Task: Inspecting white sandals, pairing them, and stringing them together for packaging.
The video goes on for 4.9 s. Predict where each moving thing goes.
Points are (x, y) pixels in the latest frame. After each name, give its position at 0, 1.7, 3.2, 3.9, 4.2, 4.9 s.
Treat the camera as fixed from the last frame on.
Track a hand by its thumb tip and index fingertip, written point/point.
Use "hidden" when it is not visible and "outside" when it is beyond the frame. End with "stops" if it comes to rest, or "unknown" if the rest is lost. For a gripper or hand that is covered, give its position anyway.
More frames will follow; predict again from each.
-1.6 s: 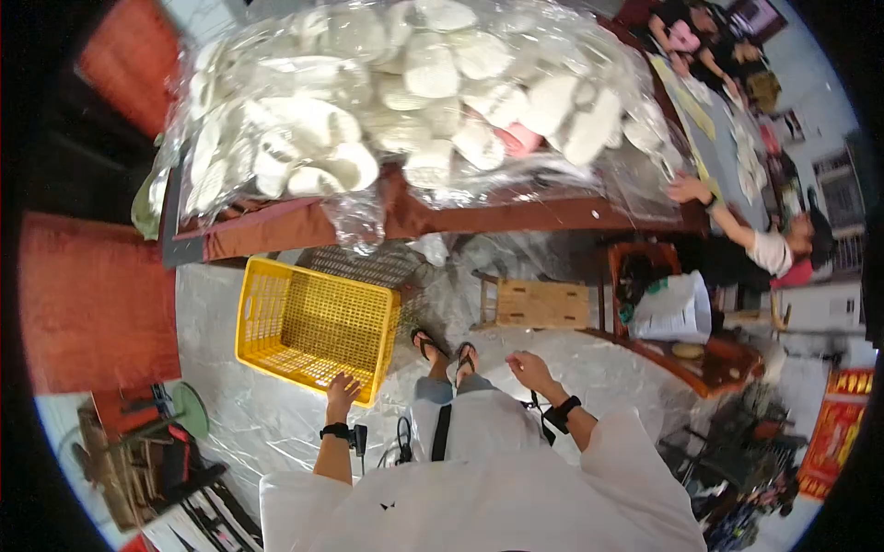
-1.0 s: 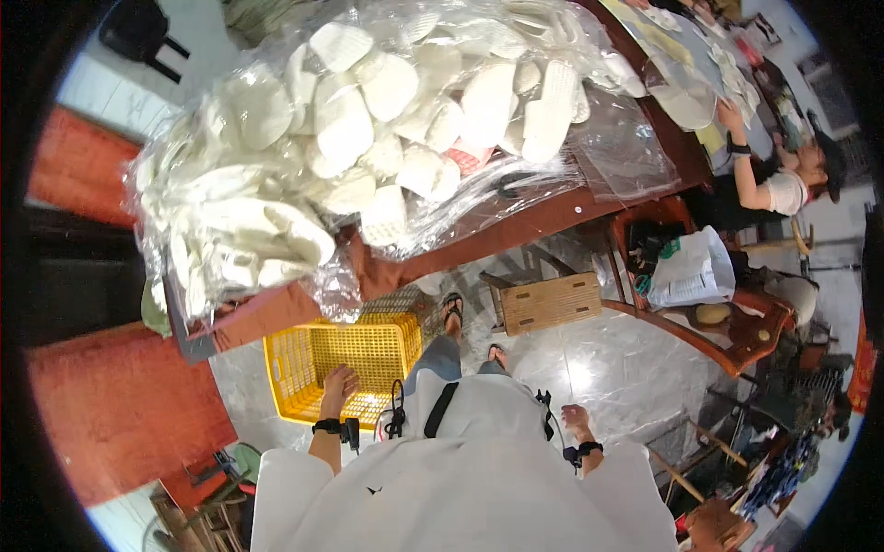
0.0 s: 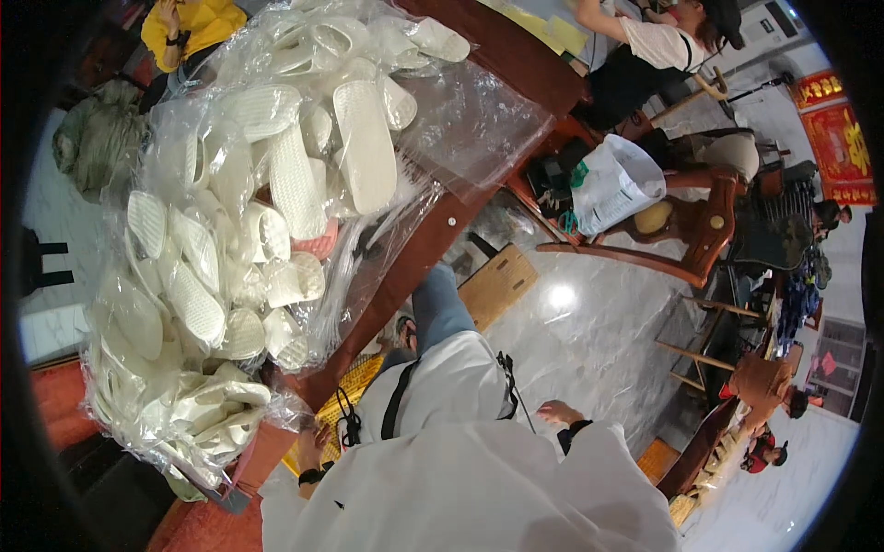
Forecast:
left hand: (311, 426)/(313, 421) (391, 385)/(398, 383) (403, 324)/(410, 322) (448, 389)/(453, 384) (457, 380)/(462, 376) (456, 352)/(460, 349)

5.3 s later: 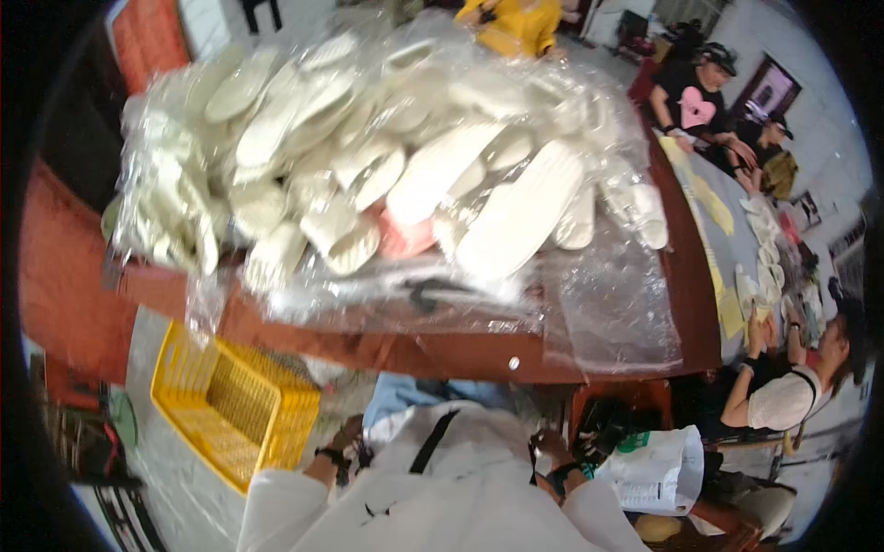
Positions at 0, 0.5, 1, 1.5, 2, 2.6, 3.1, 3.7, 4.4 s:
white slide sandal: (522, 210) (522, 210) (522, 210) (522, 210) (522, 210) (566, 165) (588, 216) (487, 307) (489, 300)
white slide sandal: (442, 172) (442, 172) (442, 172) (442, 172) (442, 172) (453, 146) (411, 187) (409, 270) (415, 266)
clear plastic bag: (483, 190) (483, 190) (483, 190) (483, 190) (483, 190) (518, 161) (515, 187) (451, 277) (454, 270)
left hand: (360, 421)/(368, 423) (345, 404)/(352, 402) (359, 371)/(371, 353) (408, 252)/(407, 197) (420, 218)/(445, 181) (462, 128)/(491, 99) (420, 63)/(448, 19) (422, 192)/(417, 190) (446, 166)/(440, 163)
right hand: (531, 439)/(538, 437) (534, 430)/(537, 431) (560, 411)/(560, 403) (505, 314)/(512, 299) (504, 267)/(540, 252) (580, 224)/(610, 184) (662, 206)/(675, 195) (536, 250)/(546, 229) (492, 396)/(498, 384)

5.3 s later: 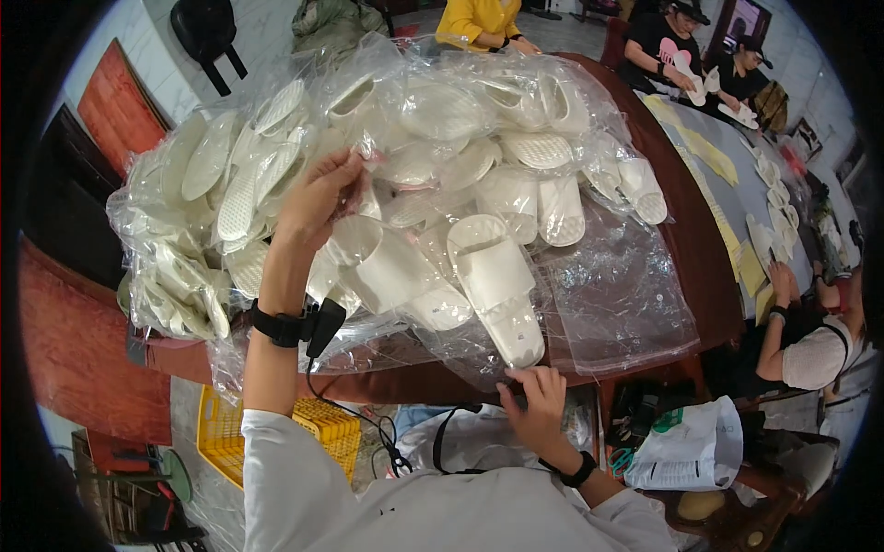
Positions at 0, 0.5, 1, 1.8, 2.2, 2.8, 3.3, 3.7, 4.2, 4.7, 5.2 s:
white slide sandal: (495, 290) (503, 305) (485, 282) (486, 290) (517, 280) (496, 298) stops
white slide sandal: (401, 273) (419, 313) (436, 333) (431, 339) (454, 320) (428, 339) stops
clear plastic bag: (442, 269) (444, 297) (454, 310) (378, 313) (249, 311) (372, 351) (439, 366) (443, 362) (424, 354) (473, 348) (589, 329)
left hand: (356, 154)/(373, 160) (368, 206)/(373, 215) (406, 219)/(418, 232) (268, 238)/(277, 235) (134, 288)/(137, 271) (245, 238)/(256, 234) (421, 250)/(434, 250) (364, 265)/(362, 266) (343, 248)/(341, 257) (375, 235)/(378, 236) (474, 299)/(481, 280)
right hand: (502, 388)/(510, 373) (495, 368)/(511, 338) (472, 333)/(483, 318) (471, 338)/(489, 330) (492, 319)/(507, 322) (522, 326)/(515, 311) (512, 263)/(507, 265) (547, 237)/(538, 245) (549, 304)/(544, 310) (598, 311)/(590, 323) (672, 299)/(661, 312)

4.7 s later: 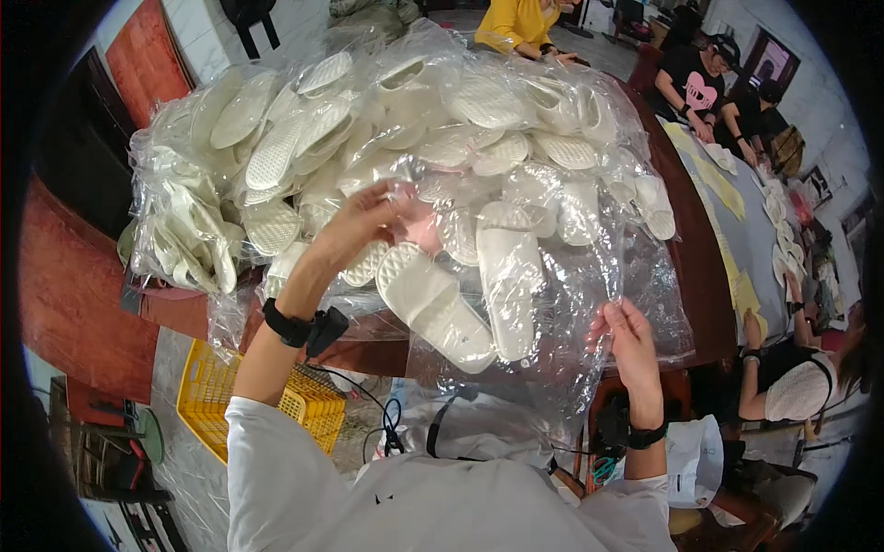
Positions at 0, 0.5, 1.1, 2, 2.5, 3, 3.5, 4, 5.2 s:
clear plastic bag: (511, 304) (625, 307) (648, 325) (657, 320) (639, 310) (626, 292) stops
left hand: (410, 202)/(409, 205) (496, 276)/(504, 261) (561, 253)/(575, 236) (544, 248)/(577, 227) (551, 233)/(578, 223) (553, 230)/(578, 220) (549, 240)/(576, 227) (551, 242)/(575, 232) (436, 276)/(446, 239)
right hand: (607, 306)/(598, 317) (676, 307)/(664, 318) (684, 305)/(683, 314) (579, 303)/(586, 268) (560, 265)/(577, 241) (572, 249)/(604, 227) (571, 244)/(596, 221) (575, 248)/(601, 215) (518, 310)/(520, 298)

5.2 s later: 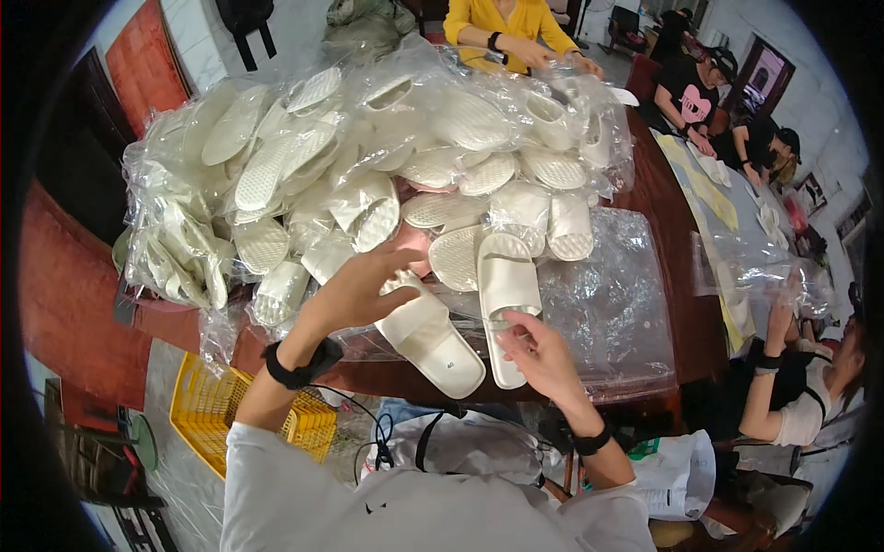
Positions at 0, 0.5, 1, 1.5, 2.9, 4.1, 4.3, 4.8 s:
white slide sandal: (510, 306) (503, 296) (512, 303) (683, 306) (701, 300) stops
white slide sandal: (430, 335) (423, 336) (438, 330) (626, 323) (670, 290) stops
white slide sandal: (460, 258) (460, 258) (460, 258) (460, 258) (460, 258) (481, 188) (480, 237) (472, 267)
white slide sandal: (442, 211) (442, 211) (442, 211) (442, 211) (442, 211) (386, 208) (370, 213) (390, 211)
clear plastic bag: (450, 235) (450, 235) (450, 235) (450, 235) (450, 235) (444, 182) (431, 191) (447, 144)
left hand: (417, 302)/(427, 265) (399, 324)/(393, 306) (420, 327)/(411, 299) (502, 331)/(513, 304) (423, 253)/(447, 232) (410, 81)/(418, 81) (401, 86)/(404, 98) (387, 69)/(394, 71)
right hand: (500, 334)/(502, 321) (477, 312)/(479, 307) (468, 345)/(484, 323) (675, 321)/(677, 317) (473, 320)/(481, 290) (518, 275)/(532, 261) (531, 277)/(538, 268) (490, 325)/(504, 307)

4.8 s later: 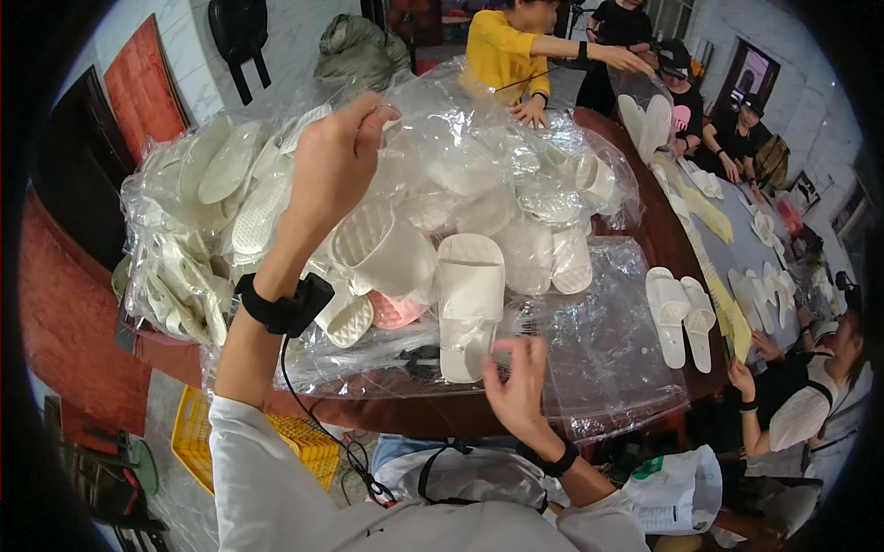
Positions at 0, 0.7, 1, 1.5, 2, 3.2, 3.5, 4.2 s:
white slide sandal: (470, 306) (453, 307) (448, 312) stops
white slide sandal: (387, 255) (359, 289) stops
clear plastic bag: (442, 186) (167, 212) (151, 253) (308, 338) (483, 385) (516, 394) (522, 414) (522, 416)
left hand: (379, 114)/(386, 114) (48, 236)/(50, 192) (58, 337)/(52, 305) (114, 288)/(123, 267) (423, 285)/(421, 275) (519, 312)/(513, 311) (537, 333)/(532, 330) (541, 355)/(538, 348)
right hand: (489, 361)/(502, 343) (457, 364)/(472, 328) (476, 365)/(488, 332) (534, 399)/(540, 368) (593, 443)/(597, 430) (580, 424)/(588, 418) (585, 369)/(593, 355) (575, 331)/(576, 337)

